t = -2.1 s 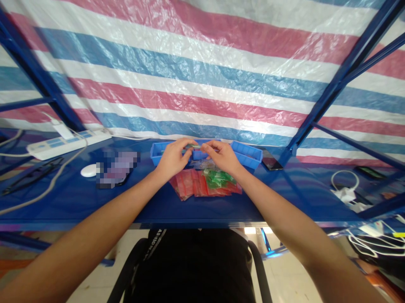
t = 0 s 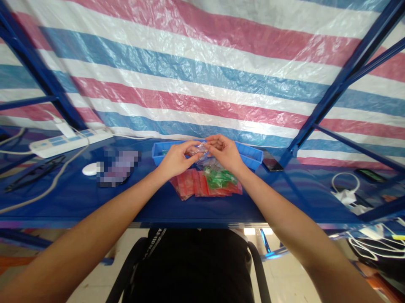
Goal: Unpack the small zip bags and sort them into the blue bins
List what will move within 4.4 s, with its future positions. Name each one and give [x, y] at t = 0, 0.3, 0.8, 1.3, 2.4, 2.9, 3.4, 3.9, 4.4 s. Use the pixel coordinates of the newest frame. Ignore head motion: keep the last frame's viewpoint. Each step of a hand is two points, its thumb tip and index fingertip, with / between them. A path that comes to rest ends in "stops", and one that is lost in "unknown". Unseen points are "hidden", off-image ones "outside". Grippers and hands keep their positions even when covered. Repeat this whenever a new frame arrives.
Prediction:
left hand: [203, 156]/[203, 144] [202, 154]/[202, 144] [201, 154]/[202, 142] [201, 153]/[201, 140] [201, 149]/[200, 147] [200, 149]/[200, 147] [200, 149]/[200, 140] [197, 145]/[194, 137] [197, 146]/[194, 138]
right hand: [206, 146]/[207, 141] [203, 150]/[205, 144] [203, 151]/[206, 144] [201, 151]/[203, 145] stops

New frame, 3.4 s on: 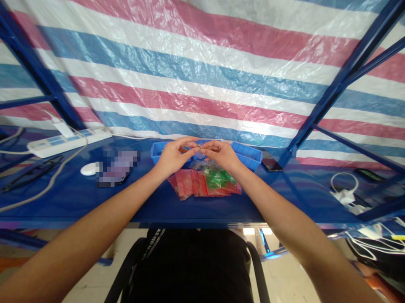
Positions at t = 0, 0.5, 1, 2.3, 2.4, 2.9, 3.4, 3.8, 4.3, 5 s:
small clear zip bag: [200, 149] [199, 143] [199, 146] [227, 148] hidden hidden hidden hidden hidden hidden
small red zip bag: [201, 183] [201, 183] [201, 183] [201, 183] [201, 183] [199, 182] [200, 152] [196, 150] [196, 143] [203, 146]
left hand: [199, 149]/[199, 140] [196, 145]/[193, 137] [196, 146]/[193, 138] [208, 179]/[207, 173] [206, 173]/[206, 171] [206, 174]/[205, 176] [201, 157]/[199, 146] [200, 151]/[197, 145] [198, 147]/[194, 141] [194, 145]/[192, 138]
right hand: [201, 151]/[202, 149] [204, 146]/[204, 146] [204, 146]/[203, 147] [221, 143]/[221, 144] [220, 143]/[220, 144] [219, 144]/[219, 145] [215, 140]/[206, 149] [202, 153]/[201, 155] [205, 148]/[206, 148] [208, 145]/[212, 146]

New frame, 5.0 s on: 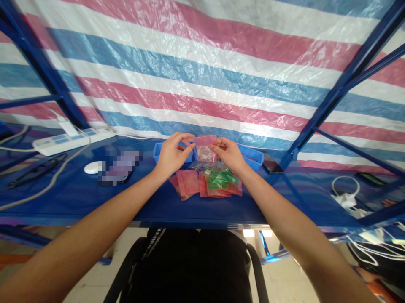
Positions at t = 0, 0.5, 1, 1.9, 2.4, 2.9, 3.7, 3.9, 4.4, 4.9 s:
small red zip bag: [205, 147] [201, 142] [199, 149] [199, 148] [202, 146] [198, 150] [203, 142] [203, 141] [192, 136] [176, 138]
left hand: [196, 145]/[195, 138] [199, 148]/[200, 144] [199, 145]/[199, 144] [203, 152]/[203, 149] [199, 145]/[198, 144] [207, 158]/[207, 148] [203, 154]/[200, 141] [199, 148]/[195, 137] [185, 137]/[171, 123] [172, 134]/[165, 117]
right hand: [210, 146]/[214, 147] [205, 146]/[200, 148] [205, 149]/[206, 144] [207, 144]/[203, 146] [207, 147]/[208, 146] [208, 145]/[205, 146] [212, 142]/[215, 143] [213, 142]/[216, 142] [213, 141]/[214, 142] [211, 143]/[211, 144]

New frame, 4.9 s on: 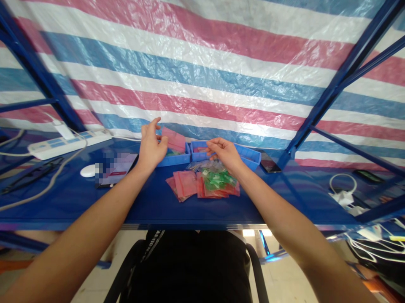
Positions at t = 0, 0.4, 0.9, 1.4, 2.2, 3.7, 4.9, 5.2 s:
small red zip bag: [173, 140] [187, 138] [203, 147] [203, 149] [206, 149] hidden hidden hidden
small clear zip bag: hidden hidden hidden hidden [202, 167] [199, 153] stops
left hand: [169, 136]/[161, 119] [179, 138]/[181, 135] [203, 154]/[206, 148] [204, 161]/[207, 151] [196, 157]/[204, 154] [199, 151]/[200, 144] [199, 160]/[199, 147] [199, 157]/[198, 149]
right hand: [207, 144]/[208, 145] [208, 142]/[210, 144] [212, 138]/[213, 141] [210, 150]/[208, 148] [203, 172]/[203, 166] [202, 155]/[202, 149] [198, 157]/[200, 151] [197, 158]/[198, 153]

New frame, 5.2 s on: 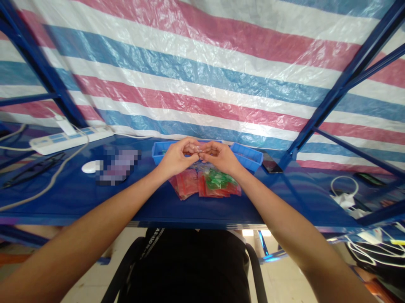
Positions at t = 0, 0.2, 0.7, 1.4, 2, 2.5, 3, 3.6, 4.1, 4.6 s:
small clear zip bag: [199, 150] [200, 151] [201, 151] [207, 151] [202, 150] [203, 151] [202, 148] [204, 148] [230, 149] hidden
left hand: [201, 156]/[200, 147] [201, 156]/[201, 147] [203, 155]/[202, 145] [203, 157]/[207, 154] [202, 152]/[203, 145] [207, 161]/[208, 145] [201, 150]/[202, 145] [202, 151]/[203, 144] [210, 177]/[215, 167] [209, 176]/[212, 172]
right hand: [199, 157]/[200, 151] [200, 157]/[201, 151] [202, 154]/[202, 149] [205, 149]/[205, 145] [204, 148]/[202, 152] [208, 142]/[211, 152] [204, 146]/[203, 146] [207, 150]/[205, 143] [234, 147]/[232, 147] [227, 146]/[234, 152]

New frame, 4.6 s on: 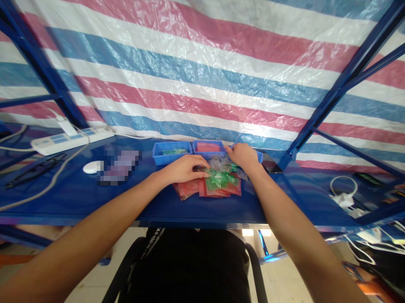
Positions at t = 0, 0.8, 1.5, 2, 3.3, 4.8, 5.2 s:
small clear zip bag: [210, 167] [201, 161] [199, 154] [202, 153] [202, 157] [202, 160] [199, 155]
left hand: [210, 177]/[212, 172] [203, 164]/[205, 159] [201, 151]/[205, 146] [202, 154]/[198, 137] [203, 161]/[206, 142] [200, 158]/[205, 144] [200, 152]/[201, 148]
right hand: [227, 147]/[234, 153] [212, 149]/[211, 151] [198, 159]/[200, 150] [202, 155]/[203, 151] [203, 161]/[203, 155] [201, 155]/[200, 152] [200, 157]/[201, 150]

